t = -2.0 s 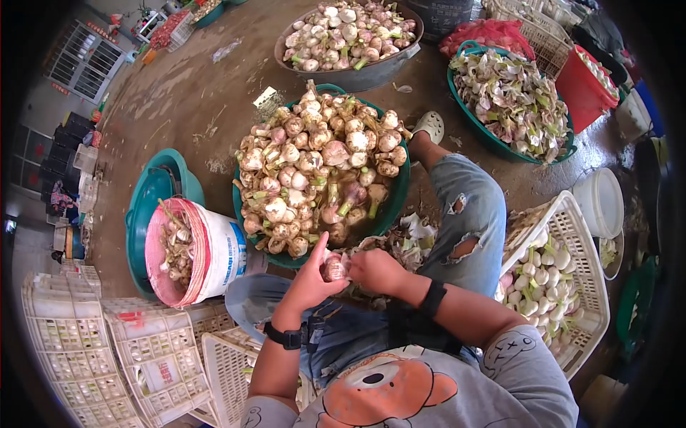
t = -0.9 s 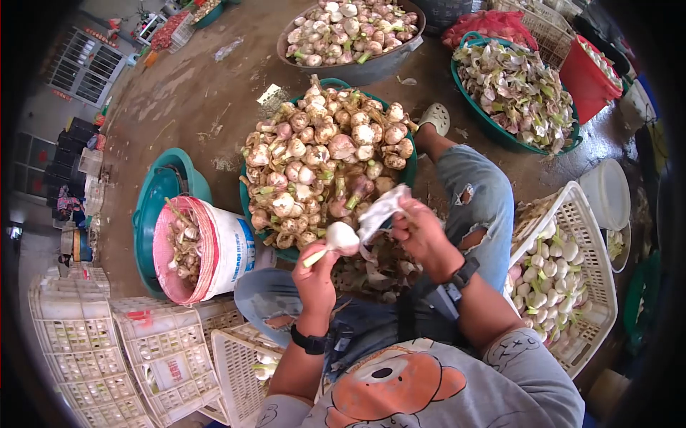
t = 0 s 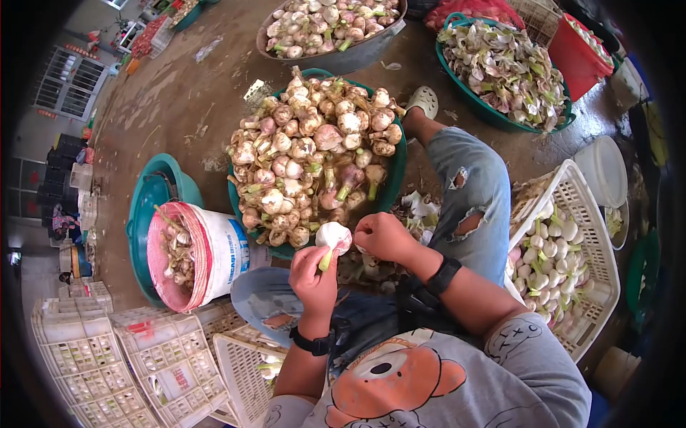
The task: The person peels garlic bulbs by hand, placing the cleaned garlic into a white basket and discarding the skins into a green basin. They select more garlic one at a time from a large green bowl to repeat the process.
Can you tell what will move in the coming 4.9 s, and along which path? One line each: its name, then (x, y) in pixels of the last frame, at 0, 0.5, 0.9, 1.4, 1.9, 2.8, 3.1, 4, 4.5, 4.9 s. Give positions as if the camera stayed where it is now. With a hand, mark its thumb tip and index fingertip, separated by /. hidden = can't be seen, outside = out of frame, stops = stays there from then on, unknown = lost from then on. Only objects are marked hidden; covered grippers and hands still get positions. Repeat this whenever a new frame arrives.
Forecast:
garlic bulb: (333, 238) (329, 238) (314, 243) (320, 245) (245, 351) hidden hidden hidden hidden hidden
garlic bulb: (375, 174) (375, 174) (375, 174) (375, 174) (364, 175) (349, 175) (334, 204) (338, 231) (332, 249) (324, 236)
left hand: (333, 252)/(325, 249) (339, 257)/(338, 255) (295, 250)/(290, 252) (299, 250)/(300, 258) (231, 348)/(229, 351) (319, 243)/(319, 240) (316, 222)/(327, 212) (323, 228)/(323, 211) (323, 227)/(323, 214) (316, 235)/(314, 226)
right hand: (353, 236)/(360, 237) (348, 247)/(354, 248) (374, 255)/(387, 245) (373, 240)/(381, 238) (360, 190)/(364, 180) (359, 207)/(360, 203) (325, 192)/(331, 177) (347, 244)/(359, 243) (344, 244)/(344, 239) (358, 206)/(344, 217)

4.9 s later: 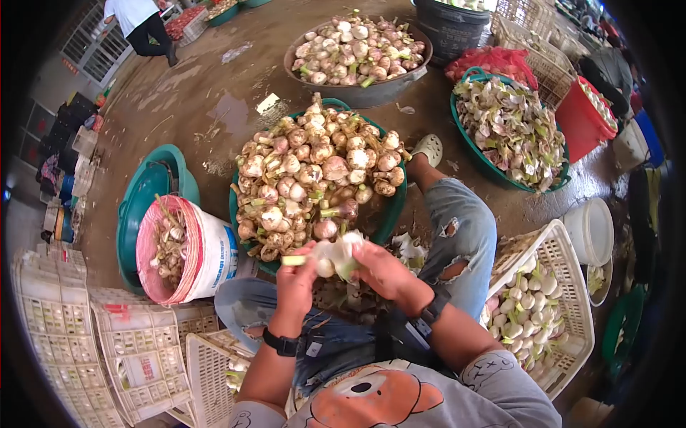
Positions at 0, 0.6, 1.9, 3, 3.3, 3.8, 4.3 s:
garlic bulb: (324, 260) (332, 265) (314, 244) (339, 257) (305, 250) (275, 275) (291, 272)
left hand: (312, 258)/(312, 249) (313, 258)/(340, 260) (316, 240)/(314, 239) (333, 271)/(341, 262) (294, 251)/(296, 243) (252, 266)/(274, 262) (255, 260)/(271, 271)
right hand: (357, 238)/(342, 246) (371, 241)/(352, 237) (333, 255)/(335, 255) (343, 248)/(341, 256) (341, 285)/(337, 286) (331, 287)/(342, 275) (349, 285)/(351, 279)

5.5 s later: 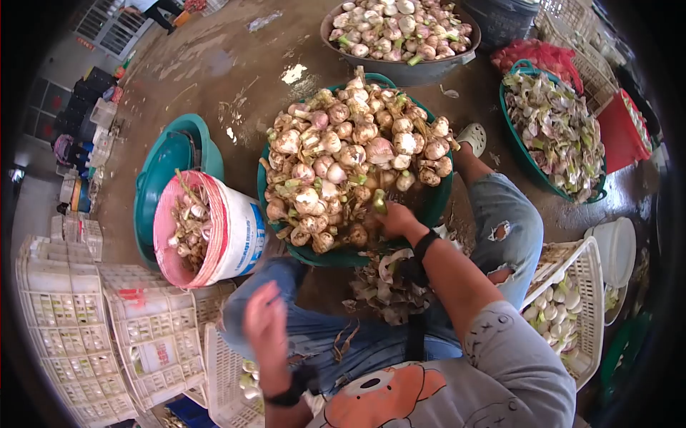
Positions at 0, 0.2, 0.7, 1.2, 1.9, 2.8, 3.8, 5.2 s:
purplish garlic bulb: (375, 217) (356, 246) (347, 265) (359, 286) (369, 286) (344, 270) (318, 284) hidden
large pinkish garlic bulb: (374, 216) (374, 216) (374, 216) (374, 216) (374, 216) (374, 216) (374, 216) (354, 257)
left hand: (280, 304)/(271, 288) (352, 251)/(344, 240) (359, 263)/(349, 252) (361, 264)/(361, 256) (347, 267)/(359, 270) (331, 273)/(322, 282) (288, 265)/(320, 270) (352, 245)/(360, 246)
right hand: (377, 217)/(386, 207) (367, 231)/(382, 208) (375, 280)/(377, 277) (366, 279)/(368, 267) (382, 314)/(383, 309) (377, 275)/(383, 278) (385, 308)/(393, 290) (373, 276)/(381, 276)

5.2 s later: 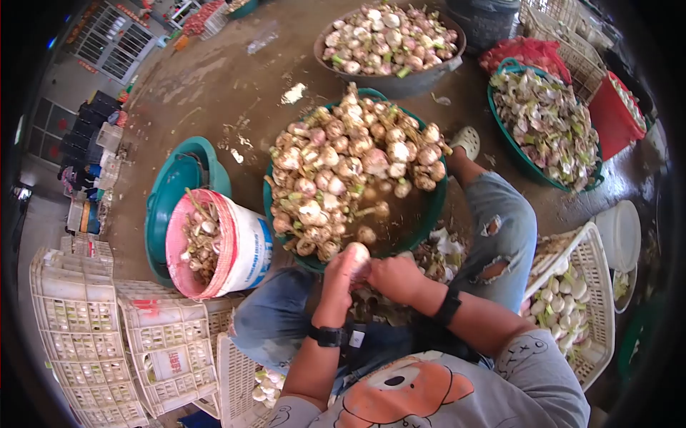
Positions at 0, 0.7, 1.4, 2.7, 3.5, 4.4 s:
large pinkish garlic bulb: (357, 263) (358, 279) (318, 275) (220, 364) hidden hidden
brownish garlic bulb: (366, 234) (366, 234) (366, 234) (366, 234) (349, 263) (352, 273)
left hand: (351, 248)/(359, 249) (369, 296)/(364, 259) (300, 265)/(315, 262) (190, 354)/(187, 352) (332, 255)/(337, 251) (358, 275)/(350, 254)
right hand: (373, 276)/(381, 276) (379, 252)/(373, 263) (475, 209)/(458, 192) (376, 265)/(380, 260) (345, 241)/(354, 226) (362, 272)/(370, 273)

